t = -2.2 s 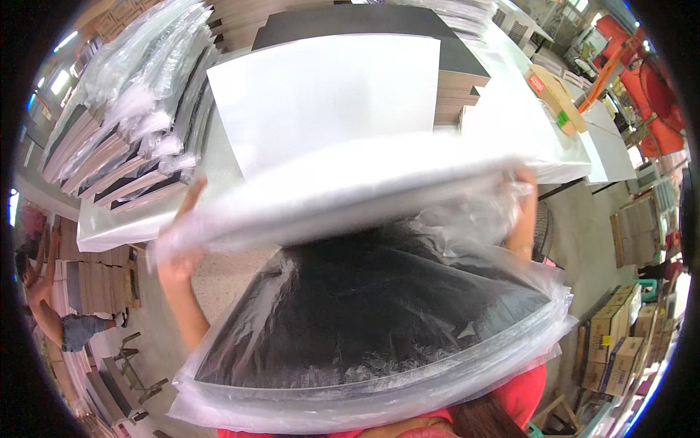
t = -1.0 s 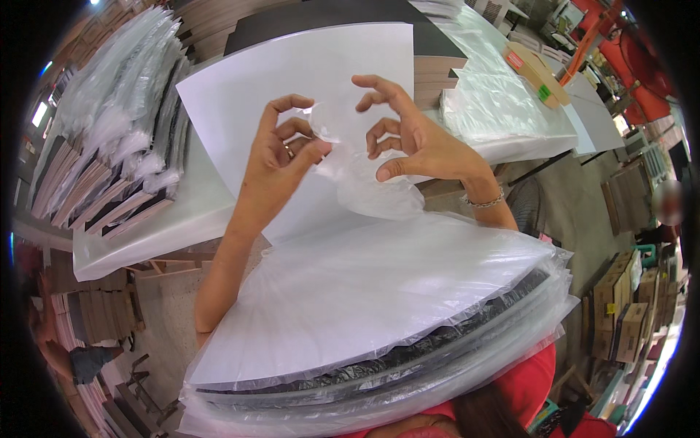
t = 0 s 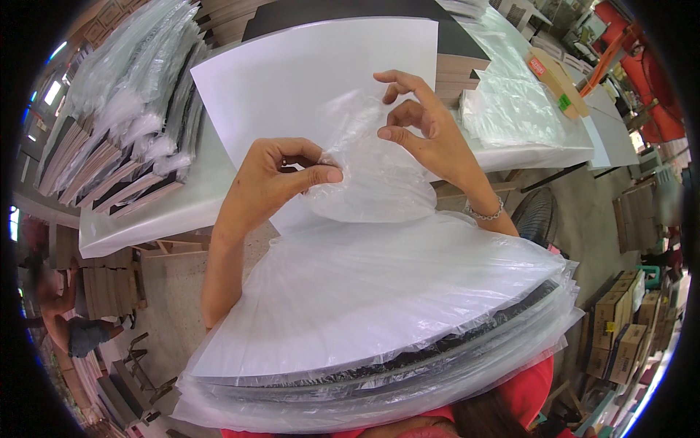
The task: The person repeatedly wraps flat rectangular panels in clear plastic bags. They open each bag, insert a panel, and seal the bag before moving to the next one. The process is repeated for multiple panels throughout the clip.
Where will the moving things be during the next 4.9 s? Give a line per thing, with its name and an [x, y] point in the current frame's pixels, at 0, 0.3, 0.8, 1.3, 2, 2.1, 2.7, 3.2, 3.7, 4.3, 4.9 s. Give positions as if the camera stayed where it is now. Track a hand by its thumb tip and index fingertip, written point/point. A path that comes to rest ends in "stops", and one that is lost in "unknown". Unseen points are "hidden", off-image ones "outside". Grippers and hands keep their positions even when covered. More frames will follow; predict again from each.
clear plastic bag: [366, 170] [368, 188] [363, 203] [353, 209] [356, 206] [356, 208] [357, 215] [356, 209] [355, 209] [359, 211] [361, 199]
left hand: [336, 168]/[332, 172] [342, 168]/[339, 172] [335, 173]/[328, 172] [332, 189]/[324, 180] [335, 179]/[340, 184] [330, 176]/[338, 180] [346, 193]/[342, 192] [335, 177]/[325, 173] [333, 184]/[313, 167] [341, 187]/[333, 165] [324, 177]/[315, 164]
right hand: [382, 132]/[378, 87] [379, 149]/[366, 106] [353, 180]/[333, 144] [336, 184]/[332, 177] [364, 179]/[355, 171] [364, 178]/[355, 170] [360, 194]/[348, 177] [350, 195]/[354, 161] [356, 196]/[355, 184] [359, 200]/[358, 189] [385, 178]/[393, 172]

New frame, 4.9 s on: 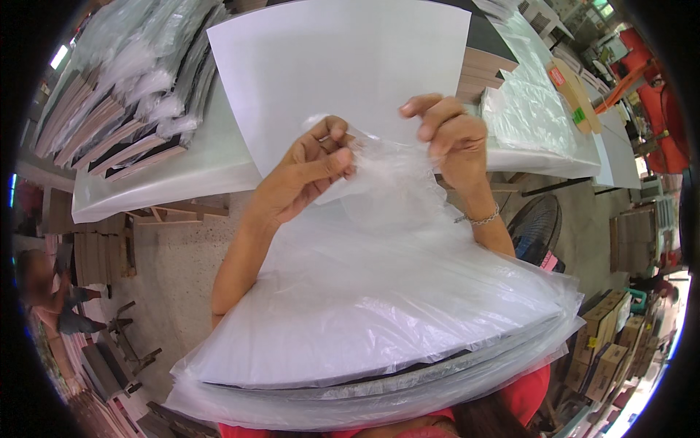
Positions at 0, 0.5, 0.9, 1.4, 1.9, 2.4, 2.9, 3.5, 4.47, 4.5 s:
black and white panel: [339, 99] [339, 99] [339, 99] [339, 99] [339, 99] [339, 99] [339, 99] [339, 99] [342, 147] [345, 161]
clear plastic bag: [388, 181] [385, 135] [389, 133] [370, 109] [406, 162] [379, 127] [387, 124] [345, 49] [342, 137] [346, 154]
left hand: [353, 153]/[341, 138] [326, 97]/[319, 67] [390, 125]/[391, 106] [206, 56]/[232, 47] [265, 163]/[297, 128] [213, 132]/[246, 123] [210, 137]/[238, 119] [198, 80]/[197, 71] [184, 171]/[206, 132] [191, 186]/[206, 147]
right hand: [416, 162]/[427, 157] [444, 71]/[443, 62] [431, 68]/[436, 64] [511, 118]/[486, 95] [466, 163]/[448, 151] [506, 97]/[494, 79] [547, 134]/[520, 88] [481, 77]/[485, 46] [512, 127]/[499, 114] [512, 144]/[503, 131]

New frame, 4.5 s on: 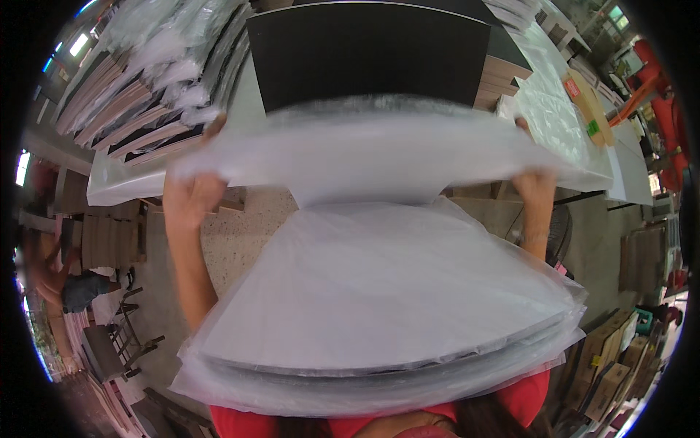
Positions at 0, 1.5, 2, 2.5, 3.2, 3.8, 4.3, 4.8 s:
black and white panel: [366, 153] [375, 284] stops
clear plastic bag: [366, 148] [374, 290] stops
clear plastic bag: hidden [518, 112] [441, 139] [385, 154] [378, 163] [365, 183] [360, 167] [358, 161]
left hand: [215, 169]/[231, 134] [376, 111]/[377, 61] [330, 105]/[340, 88] [356, 107]/[351, 108] [364, 134]/[358, 136] [307, 129]/[302, 134] [365, 131]/[365, 148] [354, 142]/[353, 155]
right hand: [524, 150]/[516, 137] [511, 102]/[509, 98] [570, 125]/[573, 118] [406, 110]/[409, 64] [384, 138]/[374, 107] [433, 134]/[432, 125] [389, 146]/[385, 144] [390, 148]/[386, 143]

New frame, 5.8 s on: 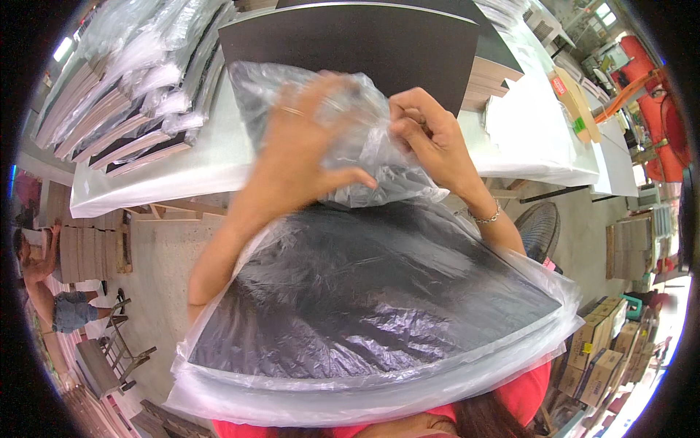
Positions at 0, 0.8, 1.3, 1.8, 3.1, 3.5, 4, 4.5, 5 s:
black and white panel: [350, 88] [350, 88] [350, 88] [350, 88] [386, 185] [368, 288] stops
clear plastic bag: [345, 134] [365, 157] [357, 155] [380, 43] [399, 185] [370, 294] stops
clear plastic bag: hidden hidden hidden hidden hidden hidden [528, 111] [508, 103] [443, 159]
left hand: [341, 132]/[341, 104] [192, 125]/[219, 104] [166, 116]/[187, 79] [201, 74]/[208, 35] [203, 187]/[217, 162] [271, 207]/[266, 194] [246, 180]/[246, 175] [334, 117]/[333, 82] [340, 133]/[330, 126]
right hand: [394, 123]/[392, 115] [521, 147]/[487, 132] [483, 165]/[435, 167] [485, 65]/[484, 43] [513, 162]/[503, 150] [435, 200]/[433, 188] [502, 119]/[508, 118] [502, 90]/[504, 80] [549, 103]/[560, 90]

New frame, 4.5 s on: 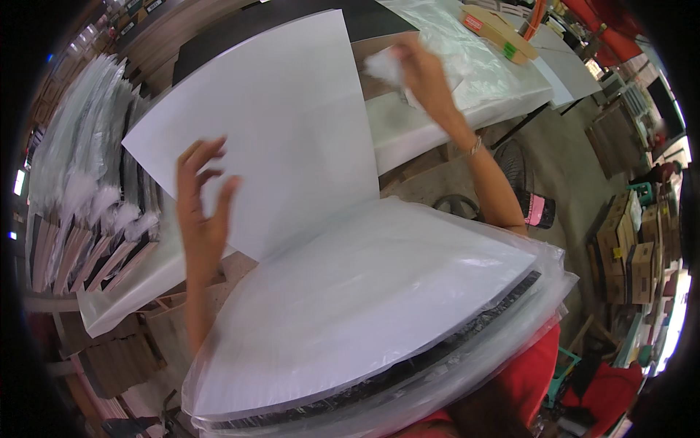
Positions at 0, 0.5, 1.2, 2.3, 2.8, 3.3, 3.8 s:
clear plastic bag: [410, 68] [355, 164] [302, 169] [307, 178] [314, 204] [298, 208] [304, 236]
left hand: [232, 181]/[216, 150] [254, 185]/[245, 182] [242, 210]/[239, 208] [165, 239]/[169, 231] [263, 227]/[264, 220] [245, 218]/[249, 214] [272, 220]/[272, 216]
right hand: [397, 58]/[394, 48] [448, 46]/[453, 26] [309, 79]/[307, 42] [568, 114]/[569, 110] [298, 211]/[270, 194] [339, 163]/[333, 162] [275, 218]/[268, 211]

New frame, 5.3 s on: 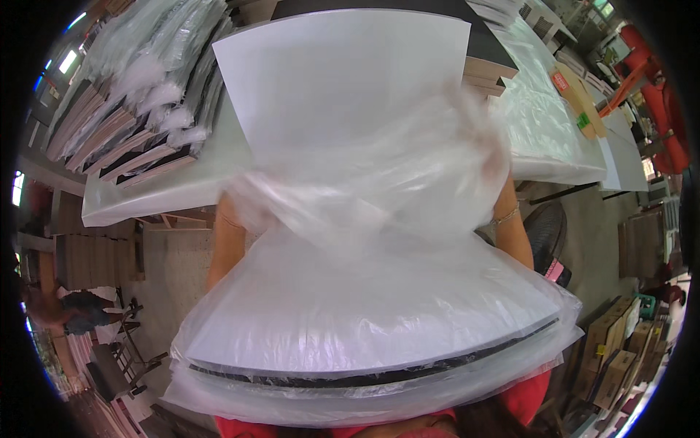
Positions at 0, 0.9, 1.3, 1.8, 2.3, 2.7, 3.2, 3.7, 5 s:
black and white panel: [345, 107] [345, 107] [345, 107] [348, 110] [344, 121] [366, 290] [377, 287] stops
clear plastic bag: [372, 181] [386, 167] [367, 110] [344, 64] [339, 103] [366, 297] [377, 293] stops
clear plastic bag: hidden hidden [469, 169] [464, 144] [463, 173] [439, 202] [443, 153] [364, 175] [353, 166]
left hand: [205, 148]/[235, 132] [217, 149]/[233, 129] [239, 130]/[235, 108] [183, 108]/[195, 57] [192, 151]/[210, 131] [271, 221]/[269, 208] [380, 182]/[382, 148] [354, 159]/[348, 158] [368, 154]/[349, 121]
right hand: [485, 155]/[458, 147] [496, 133]/[461, 124] [498, 108]/[493, 96] [505, 67]/[491, 31] [492, 101]/[481, 90] [451, 209]/[449, 207] [485, 72]/[444, 36] [396, 160]/[383, 103] [363, 168]/[367, 135]

